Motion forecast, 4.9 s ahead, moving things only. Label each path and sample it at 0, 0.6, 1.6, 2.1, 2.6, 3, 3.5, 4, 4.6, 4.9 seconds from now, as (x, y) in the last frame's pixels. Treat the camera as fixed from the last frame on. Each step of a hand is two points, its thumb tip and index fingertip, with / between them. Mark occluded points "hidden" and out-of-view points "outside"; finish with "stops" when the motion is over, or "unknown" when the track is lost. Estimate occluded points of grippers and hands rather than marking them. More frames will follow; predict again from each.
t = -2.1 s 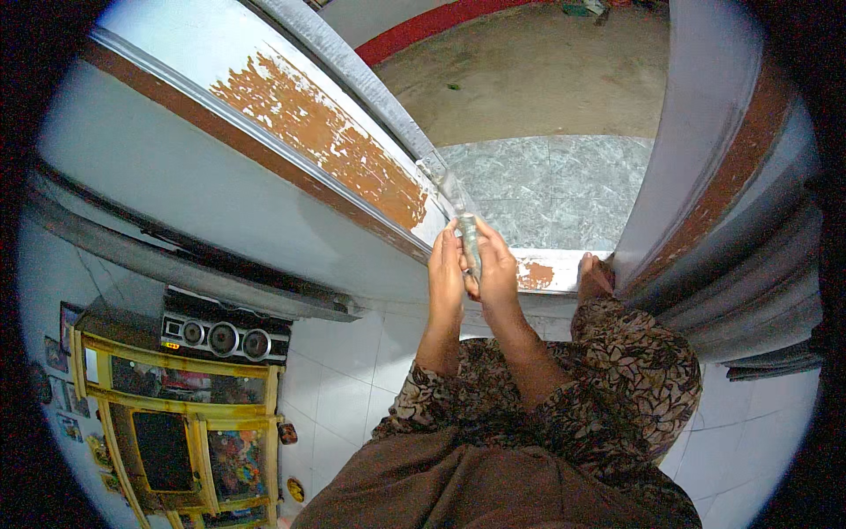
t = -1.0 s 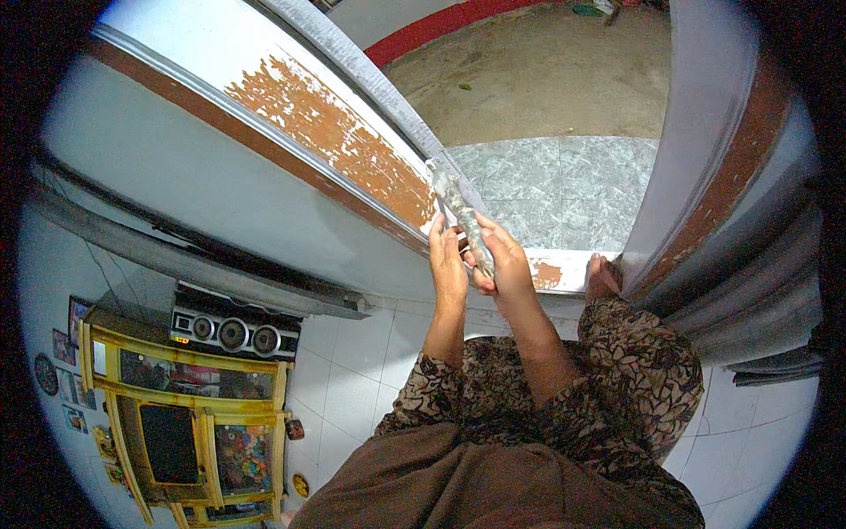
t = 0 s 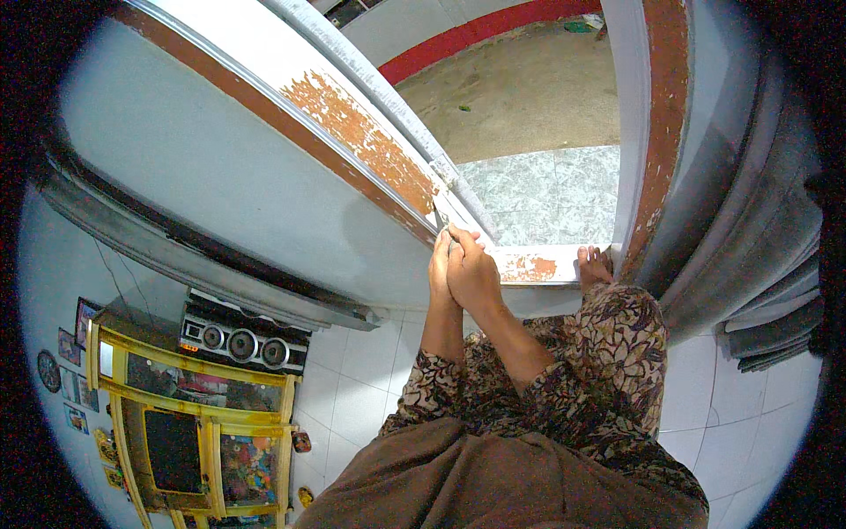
paint-stained metal scraper: (446, 226) (446, 223) (439, 236) (440, 238) (434, 241) (437, 238) (447, 231) (446, 235) (452, 232) (454, 231)
left hand: (441, 230)/(449, 223) (447, 237)/(453, 230) (436, 247)/(452, 238) (441, 252)/(444, 242) (431, 252)/(444, 241) (447, 251)/(443, 239) (445, 240)/(452, 230) (449, 243)/(450, 229) (452, 242)/(454, 230) (466, 251)/(462, 235)
right hand: (457, 246)/(453, 229) (454, 246)/(452, 227) (453, 257)/(450, 241) (449, 261)/(448, 247) (445, 262)/(440, 247) (445, 256)/(443, 242) (459, 246)/(453, 232) (460, 248)/(454, 234) (464, 242)/(458, 231) (466, 244)/(460, 231)

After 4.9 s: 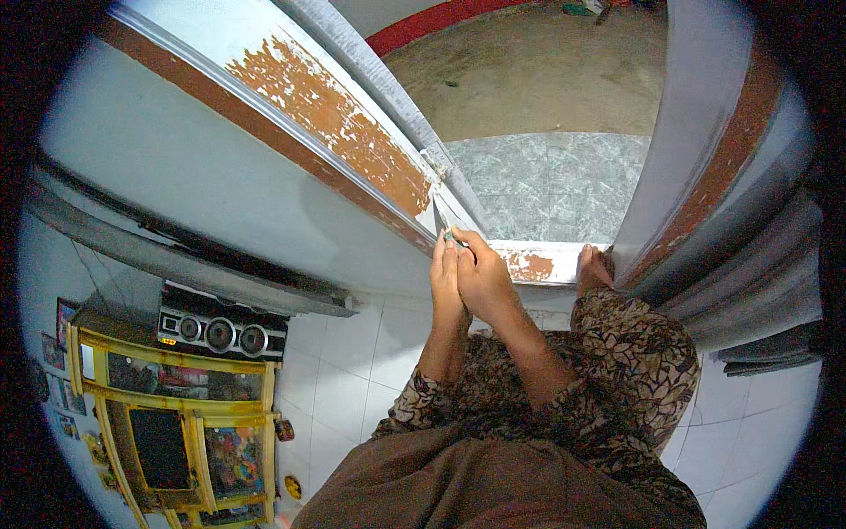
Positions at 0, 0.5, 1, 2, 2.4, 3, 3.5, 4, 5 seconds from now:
right hand: (463, 251)/(454, 233) (455, 258)/(450, 240) (457, 252)/(451, 230) (462, 251)/(454, 229) (462, 247)/(454, 226) (456, 244)/(453, 223) (451, 261)/(446, 239) (453, 255)/(449, 237) (446, 254)/(442, 232)

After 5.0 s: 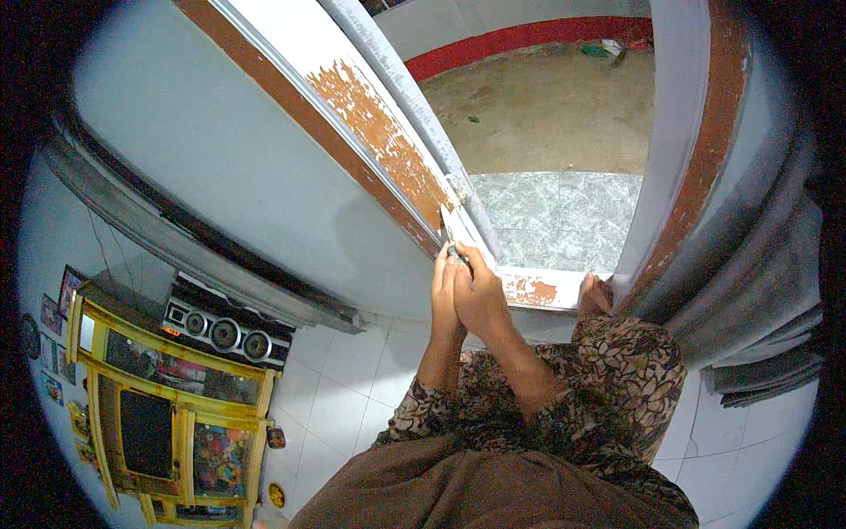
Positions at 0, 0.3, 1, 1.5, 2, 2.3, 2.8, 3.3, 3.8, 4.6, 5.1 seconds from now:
paint-stained metal scraper: (451, 246) (453, 252) (461, 241) (456, 242) (417, 225) (459, 210) (501, 216) (496, 223) (484, 218) (453, 271) (453, 269)
left hand: (456, 262)/(453, 242) (458, 264)/(455, 244) (458, 251)/(462, 237) (448, 260)/(455, 244) (389, 260)/(400, 234) (395, 232)/(375, 194) (444, 233)/(444, 192) (462, 256)/(468, 221) (474, 286)/(476, 265) (441, 261)/(461, 262) (436, 265)/(474, 276)
right hand: (462, 265)/(459, 247) (468, 271)/(463, 256) (474, 257)/(470, 239) (463, 258)/(464, 238) (424, 245)/(428, 217) (473, 232)/(476, 200) (505, 232)/(515, 210) (501, 230)/(509, 213) (487, 226)/(493, 206) (454, 283)/(456, 259) (459, 294)/(458, 271)

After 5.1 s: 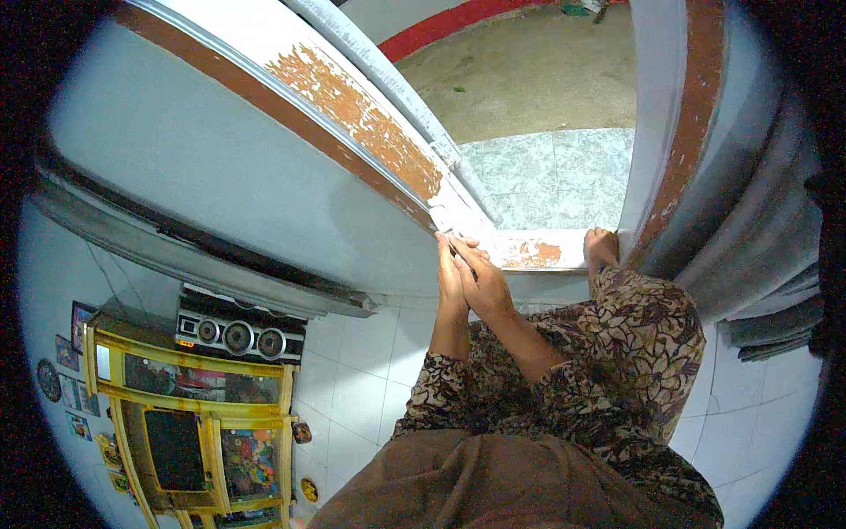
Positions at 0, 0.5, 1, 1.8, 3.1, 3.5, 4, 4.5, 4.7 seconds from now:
paint-stained metal scraper: (449, 238) (450, 239) (442, 222) (450, 242) (445, 233) (446, 232) (444, 233) (442, 240) (442, 221)
left hand: (432, 237)/(472, 244) (428, 239)/(465, 249) (423, 226)/(458, 240) (432, 242)/(464, 253) (427, 224)/(455, 227) (429, 223)/(456, 225) (431, 232)/(458, 242) (426, 240)/(456, 256) (432, 222)/(458, 236)
right hand: (458, 263)/(455, 240) (460, 265)/(453, 243) (452, 253)/(446, 228) (460, 266)/(452, 243) (454, 258)/(447, 236) (456, 255)/(449, 233) (451, 258)/(448, 236) (445, 266)/(443, 241) (449, 246)/(446, 225)

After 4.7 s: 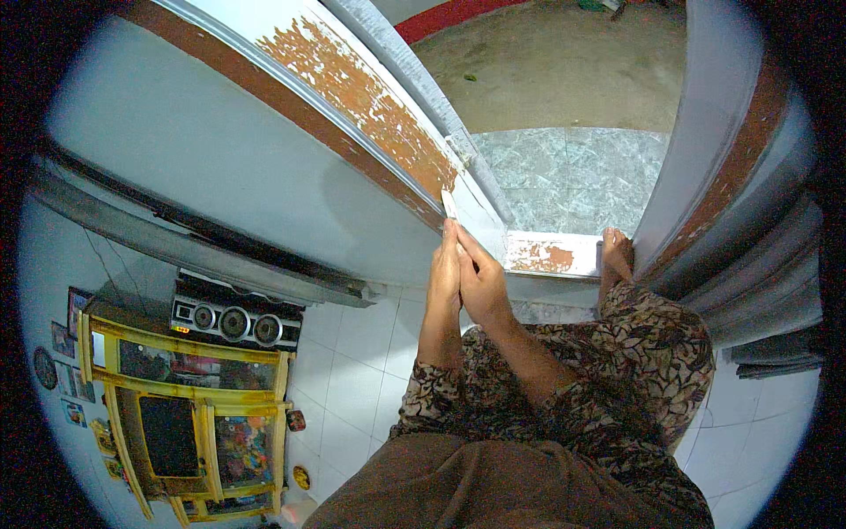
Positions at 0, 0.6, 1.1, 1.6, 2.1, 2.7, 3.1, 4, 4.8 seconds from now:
paint-stained metal scraper: (453, 222) (446, 242) (448, 238) (449, 238) (457, 240) (469, 194) (458, 179) (448, 175) (443, 172)
left hand: (443, 222)/(469, 238) (433, 241)/(460, 260) (433, 238)/(458, 258) (433, 235)/(464, 255) (442, 229)/(478, 238) (452, 197)/(482, 176) (450, 185)/(463, 164) (447, 190)/(460, 173) (441, 186)/(454, 163)
right hand: (461, 250)/(457, 227) (451, 274)/(450, 247) (452, 271)/(451, 241) (453, 270)/(450, 246) (464, 257)/(458, 234) (473, 208)/(475, 189) (460, 185)/(464, 169) (423, 167)/(436, 159) (428, 158)/(439, 151)

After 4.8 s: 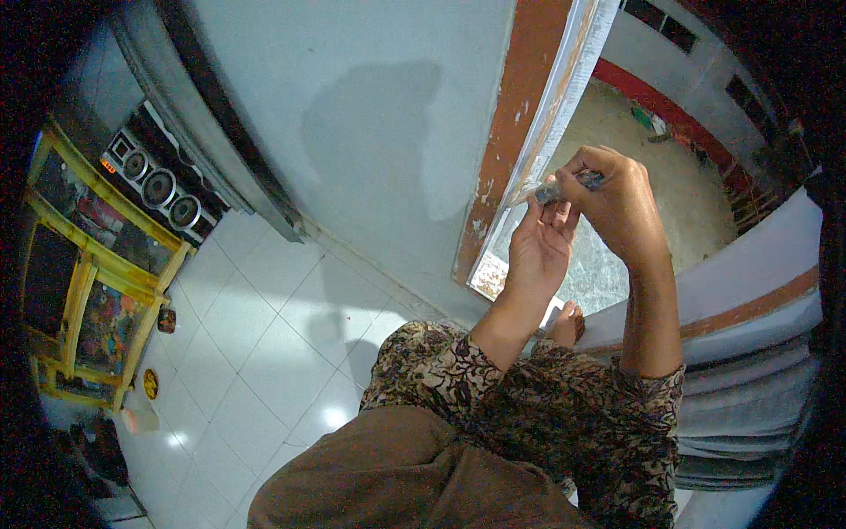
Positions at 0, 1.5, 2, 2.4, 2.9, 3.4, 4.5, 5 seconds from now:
paint-stained metal scraper: (550, 190) (542, 199) (548, 240) (535, 263) (495, 254) stops
left hand: (529, 197)/(548, 186) (524, 200)/(541, 190) (535, 231)/(553, 230) (527, 253)/(544, 254) (487, 243)/(503, 252) (482, 248)/(499, 256) (481, 247)/(501, 253) (479, 244)/(498, 249)
right hand: (566, 177)/(573, 177) (555, 192)/(561, 189) (564, 253)/(569, 234) (529, 294)/(541, 259) (499, 284)/(503, 260) (491, 286)/(495, 262) (494, 287)/(498, 262) (495, 286)/(500, 257)

